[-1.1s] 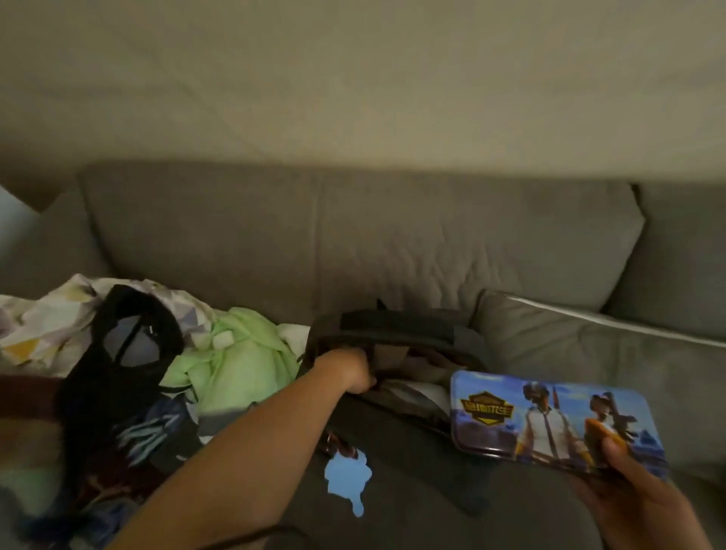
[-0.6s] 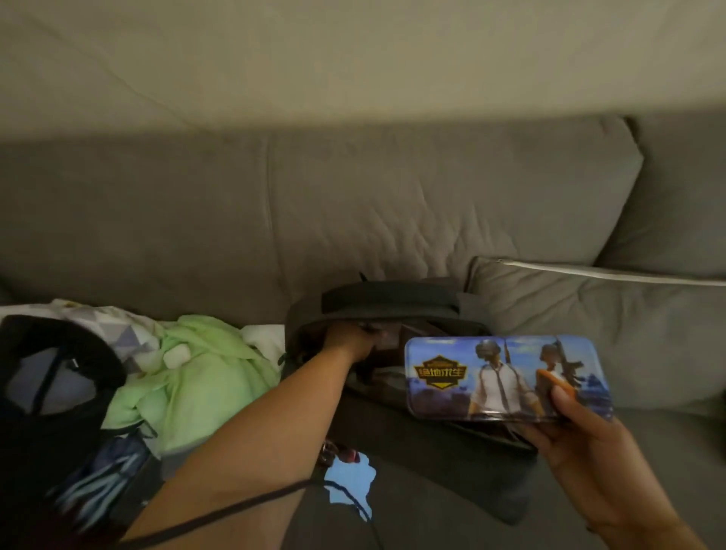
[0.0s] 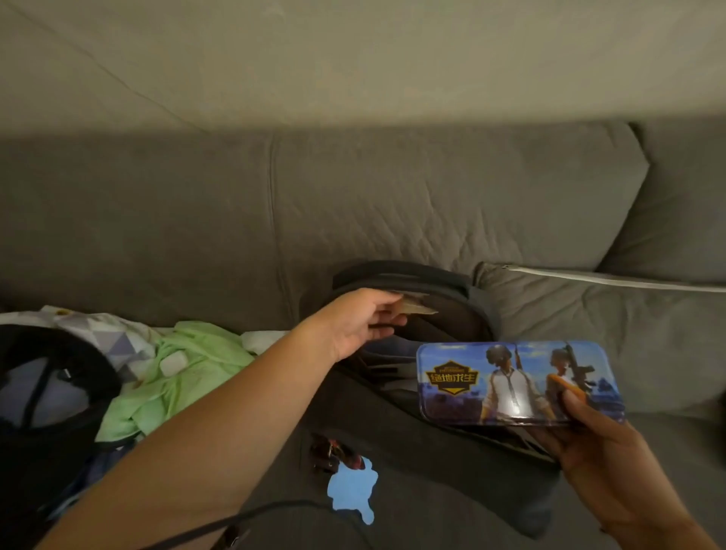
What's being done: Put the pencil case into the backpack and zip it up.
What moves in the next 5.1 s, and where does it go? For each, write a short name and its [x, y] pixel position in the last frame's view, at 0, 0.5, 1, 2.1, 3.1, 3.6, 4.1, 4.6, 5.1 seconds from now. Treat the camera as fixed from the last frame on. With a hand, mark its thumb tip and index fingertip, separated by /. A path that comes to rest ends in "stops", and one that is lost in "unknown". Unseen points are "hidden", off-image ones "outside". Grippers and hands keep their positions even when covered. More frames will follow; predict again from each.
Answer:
blue printed tin pencil case: [518, 383] [521, 385] [516, 386] [458, 337] [385, 328] hidden hidden hidden hidden
dark gray backpack: [422, 408] [421, 396] [419, 395] [423, 411] [408, 391] [409, 377] [410, 373] [407, 378] [415, 382]
left hand: [399, 298]/[411, 300] [406, 313]/[430, 270] [397, 318]/[415, 311] [401, 415]/[415, 383] [361, 353]/[352, 340] [368, 312]/[374, 308] [378, 317]/[381, 309] [391, 344]/[383, 315] [363, 353]/[379, 331]
right hand: [562, 394]/[546, 370] [567, 396]/[546, 371] [561, 393]/[539, 367] [482, 349]/[500, 324] [384, 334]/[393, 310] [415, 293]/[421, 284] [392, 346]/[390, 338] [388, 325]/[396, 314] [449, 370]/[438, 367]

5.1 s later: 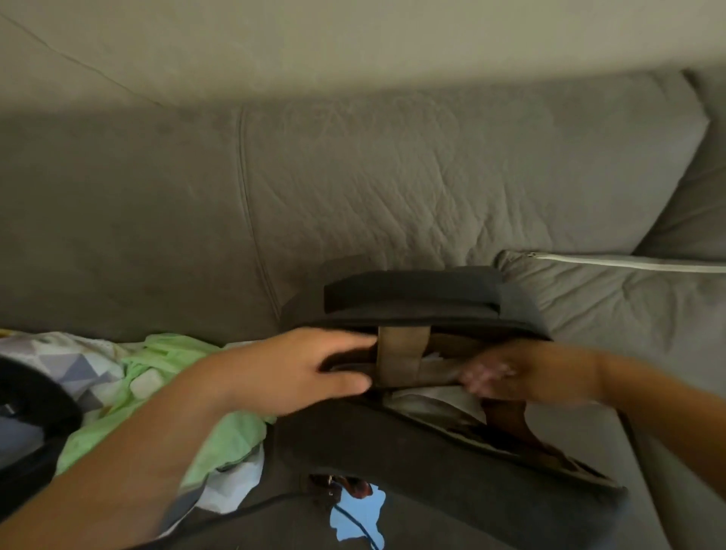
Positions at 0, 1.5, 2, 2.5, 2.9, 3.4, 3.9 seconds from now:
dark gray backpack: [437, 414] [411, 406] [370, 439] [385, 380] [382, 364] [373, 352] [373, 353]
left hand: [369, 384]/[388, 350] [238, 351]/[244, 375] [182, 354]/[183, 410] [299, 294]/[292, 335] [325, 405]/[276, 319] [324, 365]/[281, 324] [299, 369]/[281, 329]
right hand: [478, 392]/[462, 387] [507, 421]/[509, 430] [520, 431]/[564, 484] [298, 354]/[311, 304] [280, 312]/[301, 320] [301, 294]/[339, 278] [328, 318]/[346, 323]

